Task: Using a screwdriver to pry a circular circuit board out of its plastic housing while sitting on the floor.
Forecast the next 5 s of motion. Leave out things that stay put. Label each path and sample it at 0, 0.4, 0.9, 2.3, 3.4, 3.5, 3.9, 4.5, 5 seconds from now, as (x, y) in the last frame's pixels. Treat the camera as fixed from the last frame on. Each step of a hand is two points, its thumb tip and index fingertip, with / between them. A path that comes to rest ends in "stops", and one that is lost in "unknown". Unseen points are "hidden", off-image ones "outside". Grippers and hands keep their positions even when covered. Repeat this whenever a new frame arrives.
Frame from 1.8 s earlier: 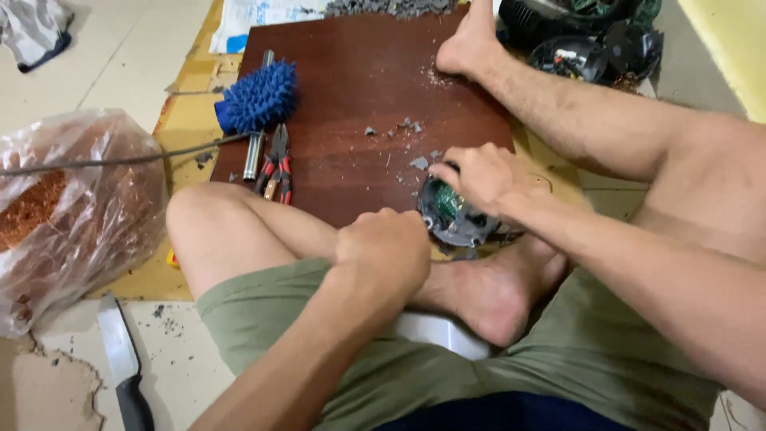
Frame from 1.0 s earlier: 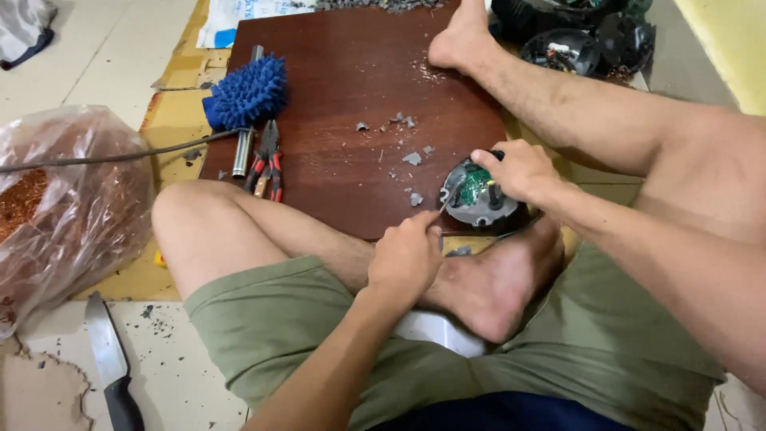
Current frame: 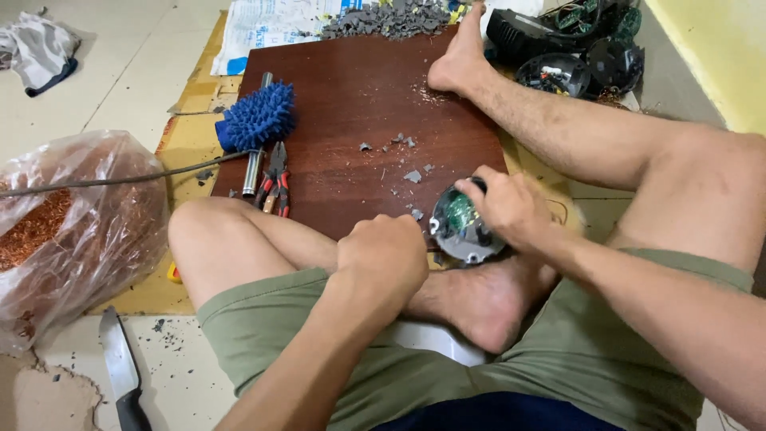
round black housing with green circuit board: (470, 223) (462, 229) (473, 225) (471, 208) (482, 149) (487, 157) (485, 156) (479, 162) (479, 162)
screwdriver with dark blue handle: (422, 250) (424, 253) (426, 257) (406, 258) (412, 255) (414, 254) (409, 251) (407, 246) (411, 245)
left hand: (402, 249)/(406, 250) (411, 266)/(415, 269) (414, 289)/(416, 266) (400, 274)/(406, 264) stops
right hand: (460, 184)/(474, 187) (453, 192)/(466, 193) (471, 191)/(480, 195) (476, 171)/(485, 175) (481, 158)/(503, 132) (502, 165)/(529, 150) (501, 162)/(544, 151) (447, 246)/(432, 243) (446, 250)/(446, 262)

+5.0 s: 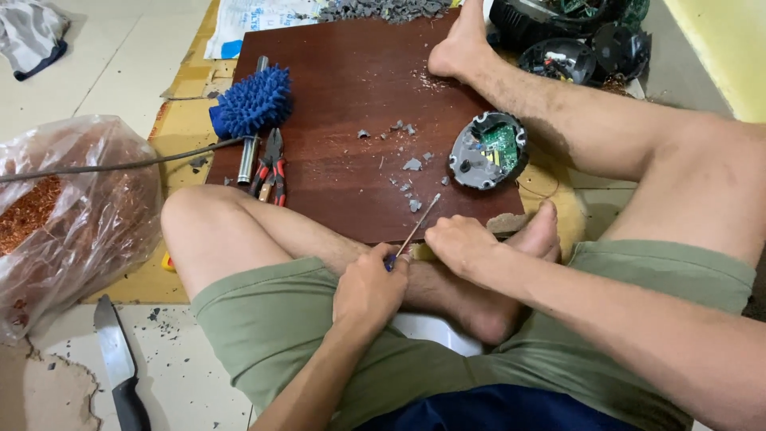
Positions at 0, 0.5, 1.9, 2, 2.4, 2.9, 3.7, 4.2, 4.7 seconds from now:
screwdriver with dark blue handle: (410, 236) (408, 236) (137, 184) (102, 194) (163, 207) hidden hidden hidden (242, 143)
reddish-brown wooden board: (361, 128) (361, 128) (358, 136) (363, 138) (363, 139) (360, 148) (358, 142) (353, 147) (340, 139)
yellow and red utility knife: (168, 262) (168, 262) hidden hidden hidden hidden (165, 260) (170, 251) (148, 258)
gray rubbery scrap: hidden (445, 219) (422, 201) stops
left hand: (402, 260)/(399, 256) (402, 258)/(399, 254) (166, 191)/(167, 205) (153, 198)/(162, 214) (182, 233)/(197, 235) (203, 251)/(203, 254) (203, 250)/(203, 255) (206, 248)/(197, 265) (253, 177)/(251, 168)
right hand: (446, 241)/(445, 253) (440, 232)/(436, 227) (481, 197)/(492, 186) (480, 194)/(503, 178) (492, 213)/(517, 214) (499, 212)/(526, 220) (491, 208)/(521, 218) (481, 226)/(521, 229) (479, 171)/(519, 163)

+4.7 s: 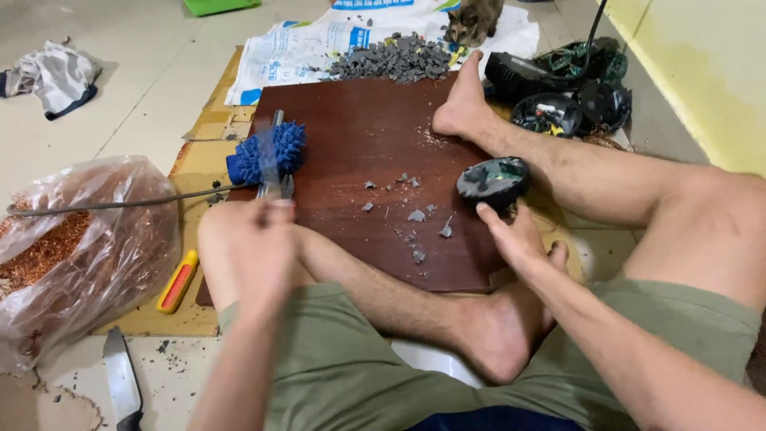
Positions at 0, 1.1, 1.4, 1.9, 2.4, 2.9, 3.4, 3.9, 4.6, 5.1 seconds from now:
round black housing with green circuit board: (493, 183) (477, 210) (478, 209) (474, 218) (471, 218) (472, 218) (507, 216) (479, 229) (473, 234) (472, 236)
screwdriver with dark blue handle: (270, 177) (427, 274) (423, 270) (428, 273) (427, 274) (434, 260) (435, 269) (437, 278) stops
left hand: (280, 208)/(276, 199) (418, 299)/(420, 281) (419, 288)/(422, 273) (417, 297)/(424, 284) (416, 295)/(424, 284) (421, 278)/(430, 271) (462, 262)/(462, 263) (427, 317)/(430, 282) (406, 309)/(420, 300) (411, 296)/(423, 286)
right hand: (483, 208)/(519, 202) (498, 212)/(493, 208) (489, 199)/(509, 197) (477, 201)/(492, 184) (471, 200)/(490, 186) (478, 198)/(491, 193) (519, 199)/(536, 198) (495, 208)/(485, 189) (488, 207)/(474, 195) (482, 208)/(470, 196)

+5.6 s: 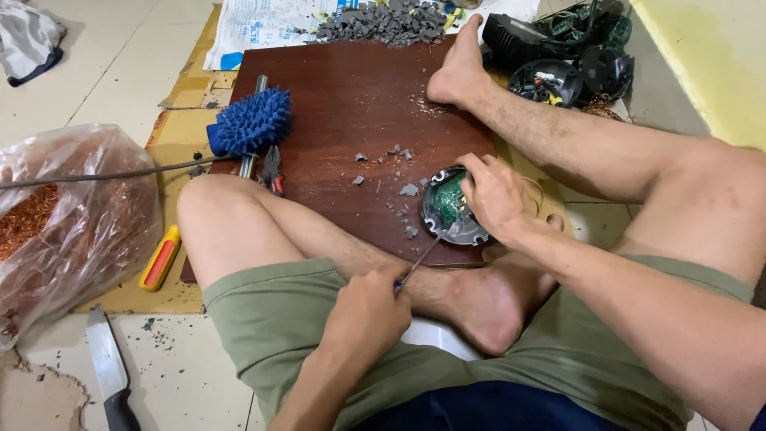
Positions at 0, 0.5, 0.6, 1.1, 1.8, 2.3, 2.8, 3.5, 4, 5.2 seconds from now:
screwdriver with dark blue handle: (414, 267) (410, 261) (411, 259) (416, 252) (423, 244) (422, 244) (415, 252) hidden hidden (425, 250)
left hand: (398, 297)/(407, 274) (391, 288)/(401, 269) (392, 275)/(403, 273) (422, 273)/(421, 269) (414, 262)/(417, 253) (412, 260)/(417, 252) (393, 263)/(401, 261) (409, 229)/(403, 224) (410, 251)/(406, 248) (406, 284)/(405, 278)
right hand: (469, 181)/(461, 163) (468, 180)/(461, 163) (465, 179)/(456, 167) (464, 181)/(458, 173) (474, 170)/(470, 160) (481, 171)/(476, 162) (484, 187)/(480, 181) (477, 192)/(472, 189) (476, 192)/(472, 187) (481, 187)/(478, 184)

